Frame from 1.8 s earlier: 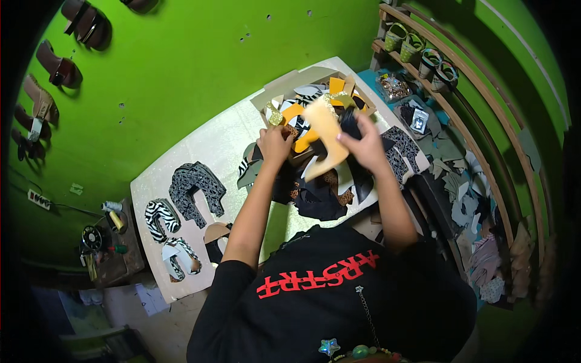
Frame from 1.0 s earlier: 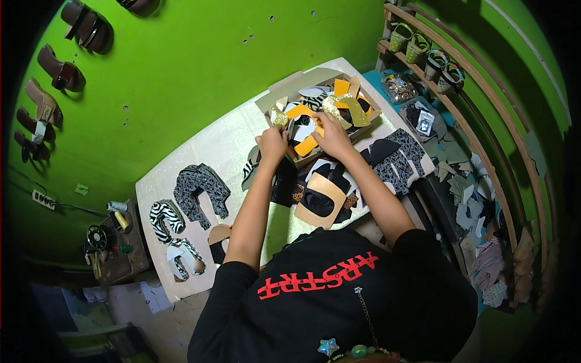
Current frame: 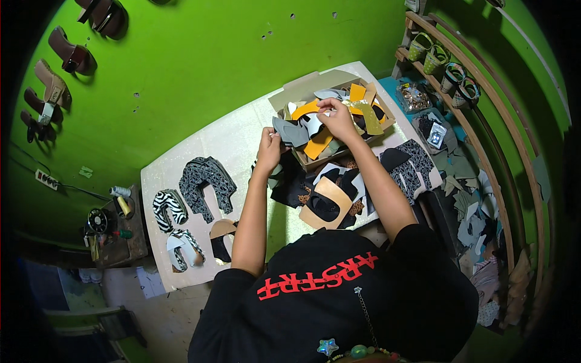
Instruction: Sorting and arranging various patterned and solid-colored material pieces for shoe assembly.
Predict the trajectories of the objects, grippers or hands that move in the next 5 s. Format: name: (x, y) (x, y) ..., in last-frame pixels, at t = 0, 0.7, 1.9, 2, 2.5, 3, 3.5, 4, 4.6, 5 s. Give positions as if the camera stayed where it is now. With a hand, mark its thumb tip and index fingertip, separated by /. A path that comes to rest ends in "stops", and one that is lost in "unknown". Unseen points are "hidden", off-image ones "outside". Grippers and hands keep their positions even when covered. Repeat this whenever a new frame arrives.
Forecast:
tan U-shaped piece: (326, 203) (326, 203) (326, 203) (326, 203) (326, 203) (327, 195) (325, 202) (321, 218) stops
yellow U-shaped piece: (314, 130) (315, 127) (341, 112) (338, 106) (332, 125) stops
stack of grey U-shaped pieces: (291, 132) hidden (336, 135) (331, 142) (304, 171) (289, 186) (247, 197) (236, 211) (285, 219) (311, 204)
brown textured piece: hidden (324, 119) (357, 103) (364, 119) hidden hidden hidden hidden hidden hidden
black U-shaped piece: hidden hidden hidden hidden hidden (327, 219) (325, 211) (310, 207) (297, 179) (297, 179)
left hand: (277, 133)/(279, 132) (297, 146)/(296, 134) (321, 128)/(328, 121) (320, 135)/(325, 127) (298, 155)/(300, 146) (281, 174)/(285, 165) (239, 192)/(246, 191) (232, 203)/(237, 202) (267, 210)/(282, 209) (283, 197)/(301, 196)
right hand: (317, 116)/(318, 106) (333, 118)/(338, 101) (371, 108)/(357, 96) (372, 114)/(360, 101) (344, 159)/(341, 149) (319, 197)/(326, 176) (326, 222)/(340, 209) (309, 207)/(316, 199) (299, 225)/(301, 201) (331, 198)/(335, 189)

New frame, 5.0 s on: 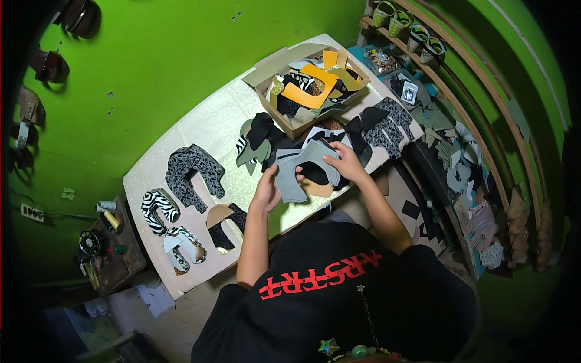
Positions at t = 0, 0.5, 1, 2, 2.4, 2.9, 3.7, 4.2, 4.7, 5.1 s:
yellow U-shaped piece: (310, 91) (310, 91) (310, 91) (307, 91) (301, 87) (300, 77) (298, 70) (308, 71) (305, 68) (305, 65)
stack of grey U-shaped pieces: (304, 169) (311, 154) (320, 164) stops
curved sage-green piece: hidden hidden hidden hidden hidden hidden (325, 48) (363, 29) (352, 91) (354, 93)
left hand: (276, 166)/(292, 162) (292, 168)/(294, 158) (286, 160)/(277, 156) (309, 115)/(296, 93) (301, 109)/(295, 91) (289, 97)/(287, 92) (284, 92)/(282, 86) (318, 112)/(321, 94) (302, 116)/(301, 93) (281, 96)/(285, 84)
right hand: (323, 159)/(324, 151) (333, 143)/(335, 138) (334, 132)/(332, 123) (322, 104)/(317, 94) (308, 84)/(306, 73) (314, 105)/(303, 96) (326, 42)/(321, 42) (372, 6)/(367, 1) (321, 102)/(314, 101) (307, 112)/(318, 97)

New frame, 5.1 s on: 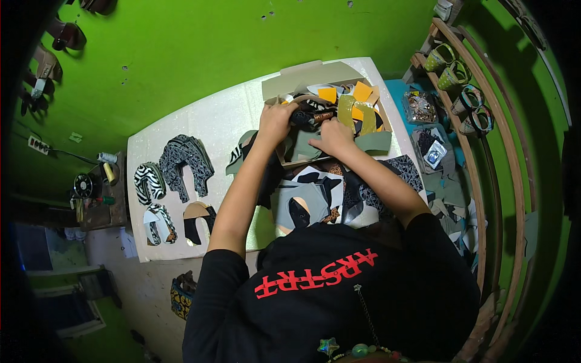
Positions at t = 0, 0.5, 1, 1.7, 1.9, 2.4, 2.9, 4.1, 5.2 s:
bunch of black and patterned pieces: (309, 113) (308, 108) (309, 97) (311, 90) (315, 91) (311, 97) (312, 91) (310, 86) (308, 97)
flat stack of sage-green pieces: (305, 145) (304, 142) (322, 134) (328, 182) (305, 197) (310, 196) stops
few folded sage-green pieces: hidden hidden hidden hidden (326, 142) (326, 142) (339, 139) (304, 140) (303, 189)
left hand: (289, 119)/(297, 107) (286, 115)/(295, 103) (283, 105)/(293, 93) (288, 92)/(295, 82) (288, 93)/(296, 84) (286, 97)/(296, 86) (284, 92)/(293, 79) (283, 87)/(290, 72) (283, 100)/(293, 95)
right hand: (311, 145)/(329, 131) (308, 140)/(320, 124) (336, 122)/(346, 118) (350, 183)/(348, 167) (315, 198)/(317, 183) (339, 145)/(344, 130) (337, 143)/(338, 126) (304, 145)/(309, 143) (317, 141)/(317, 140)

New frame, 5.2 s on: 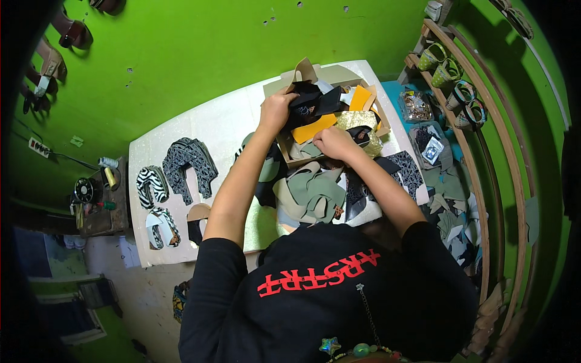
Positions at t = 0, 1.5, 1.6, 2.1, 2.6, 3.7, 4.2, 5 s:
bunch of black and patterned pieces: (310, 98) (304, 94) (306, 94) (310, 87) (301, 74) (323, 83) (311, 64) (307, 78)
small bunch of beige and green pieces: hidden hidden hidden hidden hidden (345, 115) (340, 113) (305, 131)
left hand: (287, 101)/(297, 96) (287, 95)/(293, 81) (302, 102)/(300, 91) (292, 99)/(294, 84) (284, 83)/(289, 70) (308, 89)/(318, 73) (294, 85)/(286, 65) (250, 158)/(251, 152)
right hand: (320, 139)/(320, 139) (321, 92)/(319, 87) (318, 101)/(317, 97) (326, 148)/(318, 143) (323, 153)/(306, 144) (362, 104)/(357, 97) (351, 107)/(344, 105) (329, 142)/(311, 133)

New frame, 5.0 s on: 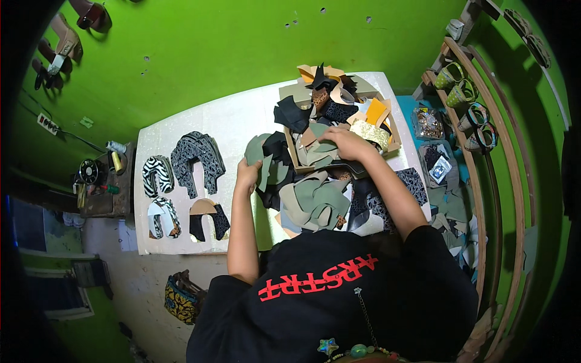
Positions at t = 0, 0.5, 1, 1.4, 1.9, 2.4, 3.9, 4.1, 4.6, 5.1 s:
small bunch of beige and green pieces: (316, 138) (311, 140) (310, 141) (322, 115) (259, 161) (249, 150) stops
white half-moon piece: hidden hidden hidden hidden hidden hidden (293, 137) (270, 151) (263, 158) (265, 151)
left hand: (259, 159)/(259, 153) (290, 155)/(289, 151) (288, 152)/(289, 148) (280, 133)/(291, 133) (256, 160)/(260, 157) (245, 175)/(242, 158) (283, 143)/(283, 141) (259, 153)/(261, 155) (262, 164)/(255, 159) (273, 148)/(269, 142)
right hand: (339, 152)/(321, 140) (326, 159)/(303, 149) (317, 135)/(308, 133) (338, 105)/(320, 96) (273, 179)/(257, 146) (314, 117)/(302, 102) (305, 122)/(301, 115) (321, 155)/(304, 131) (318, 155)/(300, 136) (331, 118)/(330, 112)

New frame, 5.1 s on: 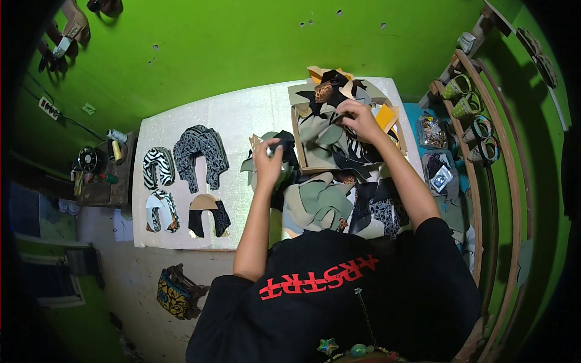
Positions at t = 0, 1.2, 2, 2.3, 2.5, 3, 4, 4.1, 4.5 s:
small bunch of pointed green pieces: (320, 129) (277, 127) (257, 162) stops
large bundle of green and beige pieces: hidden (314, 139) (314, 128) (322, 121) (334, 112) (345, 112) (313, 201) (308, 207) (319, 205)
left hand: (279, 148)/(275, 141) (271, 136)/(269, 133) (292, 145)/(282, 130) (294, 139)/(290, 127) (294, 136)/(290, 126) (319, 118)/(295, 97) (297, 197)/(299, 191) (293, 195)/(294, 190) (302, 199)/(296, 189)
right hand: (340, 121)/(339, 115) (327, 108)/(326, 100) (322, 126)/(323, 112) (346, 102)/(338, 98) (354, 94)/(351, 89) (367, 95)/(365, 92) (335, 194)/(323, 193) (335, 205)/(324, 204) (347, 195)/(340, 194)

